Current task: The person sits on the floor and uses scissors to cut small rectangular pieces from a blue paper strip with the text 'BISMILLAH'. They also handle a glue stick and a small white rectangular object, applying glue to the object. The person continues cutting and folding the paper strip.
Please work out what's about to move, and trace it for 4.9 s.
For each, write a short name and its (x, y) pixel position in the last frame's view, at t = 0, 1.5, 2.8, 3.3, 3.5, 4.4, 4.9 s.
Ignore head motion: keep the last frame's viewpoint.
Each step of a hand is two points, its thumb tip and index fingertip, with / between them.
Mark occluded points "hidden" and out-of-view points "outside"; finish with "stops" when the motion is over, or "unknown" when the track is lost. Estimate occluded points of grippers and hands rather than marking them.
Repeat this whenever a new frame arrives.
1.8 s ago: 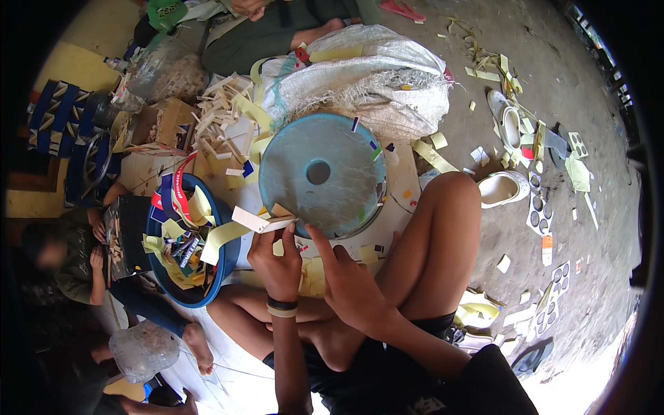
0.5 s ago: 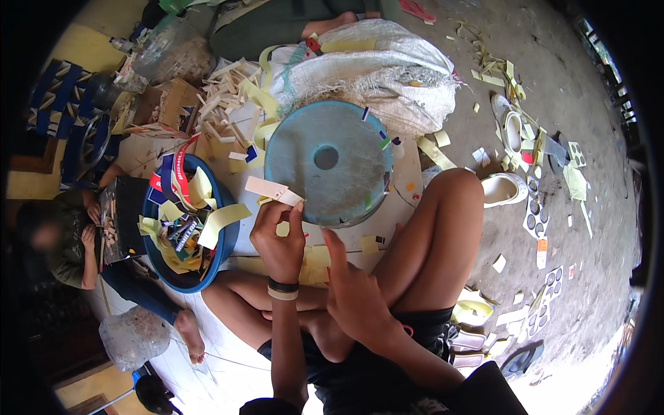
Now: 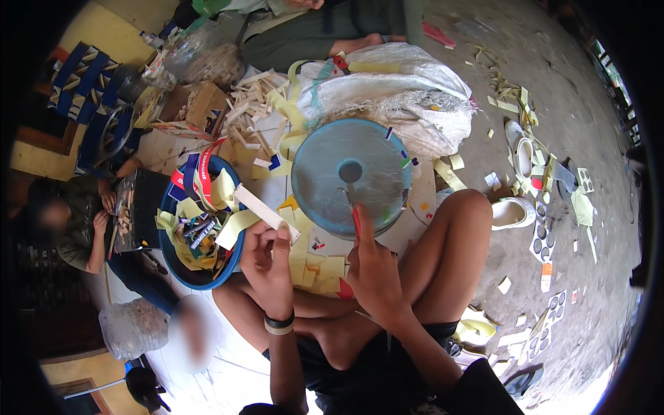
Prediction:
small white wooden frame piece: (266, 213) (315, 196) (311, 192) (312, 203) (311, 198) (316, 184) (316, 182)
red utility knife: (355, 218) (374, 191) (339, 213) (332, 220) (335, 217) (338, 225) (341, 213)
left hand: (285, 232)/(272, 220) (323, 207)/(318, 205) (322, 205)/(314, 203) (321, 211)/(316, 205) (320, 207)/(315, 201) (323, 202)/(316, 196) (322, 201)/(317, 195)
right hand: (353, 257)/(360, 209) (373, 241)/(373, 189) (343, 258)/(346, 210) (341, 260)/(341, 218) (342, 256)/(342, 213) (345, 263)/(347, 220) (348, 249)/(348, 208)

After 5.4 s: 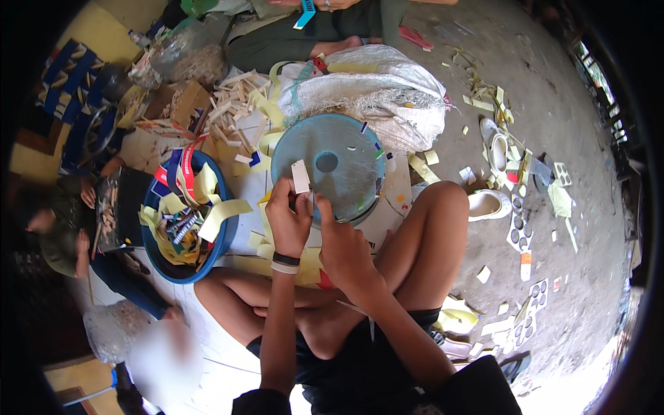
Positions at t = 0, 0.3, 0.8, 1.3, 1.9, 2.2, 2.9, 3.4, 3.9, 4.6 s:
small white wooden frame piece: (301, 177) (313, 179) (325, 177) (328, 175) (334, 181) (333, 180) (340, 188) (331, 170) (321, 159) (249, 236)
red utility knife: (319, 203) (324, 205) (332, 216) (336, 213) (338, 217) (337, 218) (344, 228) (341, 217) (342, 226) (367, 196)
left hand: (303, 193)/(300, 191) (306, 197)/(303, 193) (317, 197)/(311, 192) (318, 195)/(311, 191) (320, 200)/(315, 196) (320, 200)/(315, 196) (326, 205)/(321, 200) (326, 195)/(319, 193) (327, 188)/(319, 183) (276, 237)/(273, 229)
right hand: (328, 239)/(323, 198) (336, 244)/(327, 204) (341, 251)/(335, 212) (343, 234)/(337, 201) (346, 243)/(337, 207) (347, 248)/(337, 208) (354, 252)/(345, 215) (352, 255)/(345, 208) (348, 249)/(345, 214) (371, 215)/(373, 180)

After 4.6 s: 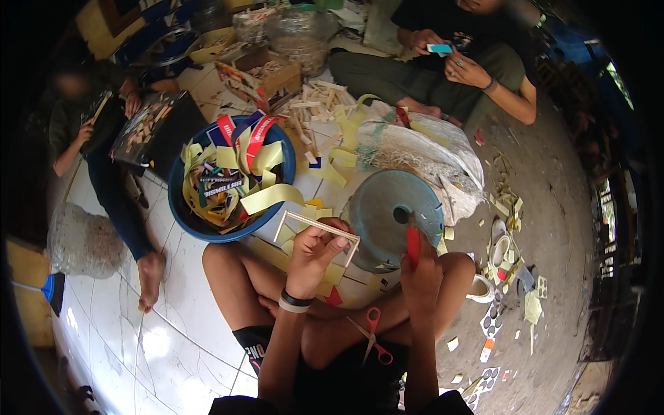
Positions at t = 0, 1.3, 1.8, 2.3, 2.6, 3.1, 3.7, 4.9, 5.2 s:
small white wooden frame piece: (320, 227) (319, 293) (310, 315) (302, 299) stops
red utility knife: (413, 241) (397, 247) stops
red paper strip: hidden hidden hidden hidden hidden hidden hidden (187, 158) (207, 170)
left hand: (346, 240)/(345, 232) (323, 308)/(325, 304) (290, 305)/(290, 308) (214, 218)/(202, 213) (224, 210)/(215, 205) (238, 221)/(230, 211) (242, 210)/(239, 202) (189, 184)/(190, 174) (193, 189)/(198, 178)
right hand: (407, 257)/(422, 231) (326, 311)/(324, 305) (309, 321)/(309, 314) (303, 309)/(305, 308) (303, 309)/(305, 308) (304, 311)/(307, 310) (300, 305)/(306, 304) (299, 306)/(306, 311) (299, 306)/(306, 310)

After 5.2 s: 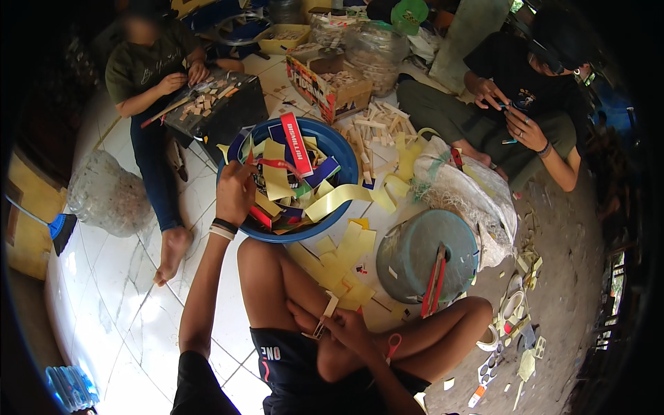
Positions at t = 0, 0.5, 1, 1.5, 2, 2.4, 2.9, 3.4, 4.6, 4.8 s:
red paper strip: (270, 163) (363, 182) (342, 244) (336, 234) stops
dark paper strip with yellow backing: hidden hidden hidden hidden hidden (271, 181) (279, 196) (275, 232) (312, 328) (303, 339)
long curled yellow paper strip: (337, 198) (337, 198) (337, 198) (337, 198) (337, 194) (300, 174) stops
left hand: (247, 178)/(256, 169) (317, 208)/(335, 192) (325, 245)/(327, 242) (315, 251)/(316, 243) (312, 205)/(310, 193) (264, 174)/(273, 176) (269, 209)/(271, 211) (275, 250)/(284, 247) (322, 331)/(306, 303) (317, 327)/(266, 289)
right hand: (322, 318)/(327, 323) (322, 317)/(327, 323) (319, 316)/(324, 321) (320, 315)/(323, 320) (321, 316)/(325, 322) (320, 314)/(324, 321) (320, 315)/(324, 323) (320, 315)/(323, 320) (337, 348)/(337, 339) (336, 356)/(334, 345)

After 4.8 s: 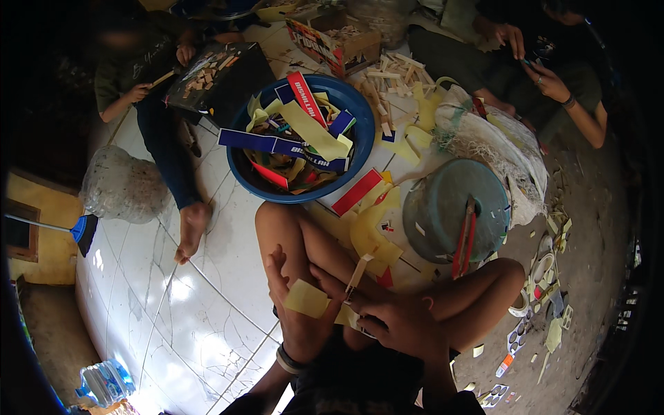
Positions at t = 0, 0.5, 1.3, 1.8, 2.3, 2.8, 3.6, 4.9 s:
small white wooden frame piece: (357, 276) (354, 278) (354, 278) (354, 278) (335, 319) (314, 319) stops
dark paper strip with yellow backing: (324, 306) (348, 335) (339, 335) (324, 231) (318, 103) hidden hidden hidden
left hand: (339, 293)/(280, 254) (360, 333)/(358, 319) (309, 283)/(310, 285) (271, 276)/(266, 272) (271, 207)/(271, 201) (302, 145)/(284, 130) (262, 137)/(253, 132) (290, 144)/(292, 135)
right hand: (360, 323)/(358, 311) (352, 333)/(357, 324) (346, 333)/(345, 326) (340, 222)/(345, 195) (322, 334)/(316, 320) (324, 333)/(318, 326) (321, 326)/(316, 319) (319, 323)/(317, 319)

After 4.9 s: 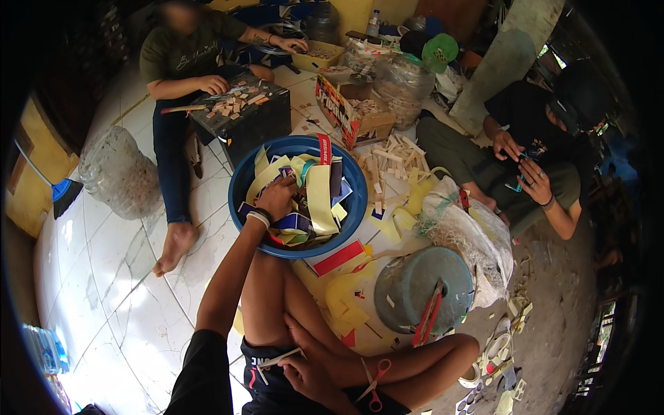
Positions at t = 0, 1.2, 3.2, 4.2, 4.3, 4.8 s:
small white wooden frame piece: (279, 359) (279, 359) (320, 364) stops
blue BISMILLAH paper strip: hidden (273, 167) (339, 312) hidden hidden hidden
left hand: (290, 198)/(294, 190) (273, 184)/(273, 179) (278, 316)/(295, 293) (276, 217)/(272, 203) (277, 220)/(270, 208) (273, 230)/(271, 227)
right hand: (283, 367)/(281, 363) (283, 366)/(281, 362) (364, 332)/(361, 332) (363, 394)/(375, 367) (365, 401)/(373, 371) (374, 394)/(376, 374)

